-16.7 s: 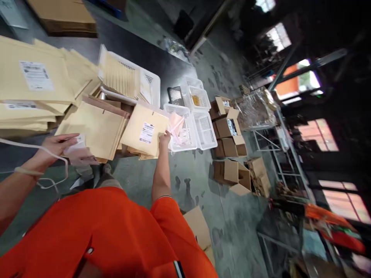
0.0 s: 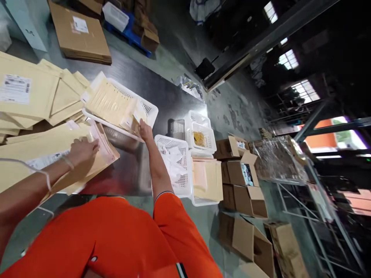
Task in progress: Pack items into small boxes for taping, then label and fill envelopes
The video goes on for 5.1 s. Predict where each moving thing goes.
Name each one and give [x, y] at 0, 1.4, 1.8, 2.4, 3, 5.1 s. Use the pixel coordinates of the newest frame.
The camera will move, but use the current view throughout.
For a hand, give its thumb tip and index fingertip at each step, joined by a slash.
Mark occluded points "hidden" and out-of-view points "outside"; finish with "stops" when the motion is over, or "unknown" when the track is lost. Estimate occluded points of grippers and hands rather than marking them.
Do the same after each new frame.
large labelled yellow padded envelope: hidden [112, 157] [91, 154] [62, 151] [57, 151] [57, 151]
right hand: [140, 126]/[141, 119] [113, 151]/[121, 152] unknown

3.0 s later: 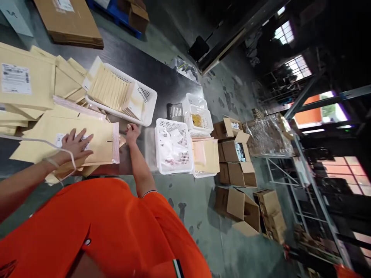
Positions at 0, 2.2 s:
left hand: [91, 148]/[91, 136] [106, 143]/[104, 131]
right hand: [127, 126]/[123, 126] [143, 139]/[142, 139]

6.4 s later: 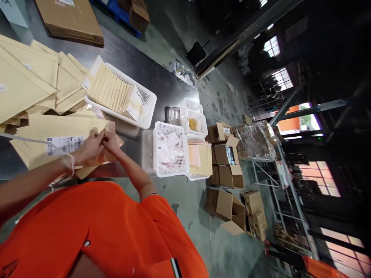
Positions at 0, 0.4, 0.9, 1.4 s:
left hand: [100, 141]/[102, 131] [89, 145]/[89, 129] [92, 142]/[84, 127] [99, 141]/[96, 131]
right hand: [105, 142]/[101, 140] [110, 122]/[108, 121] [144, 128]/[141, 134] [106, 144]/[104, 143]

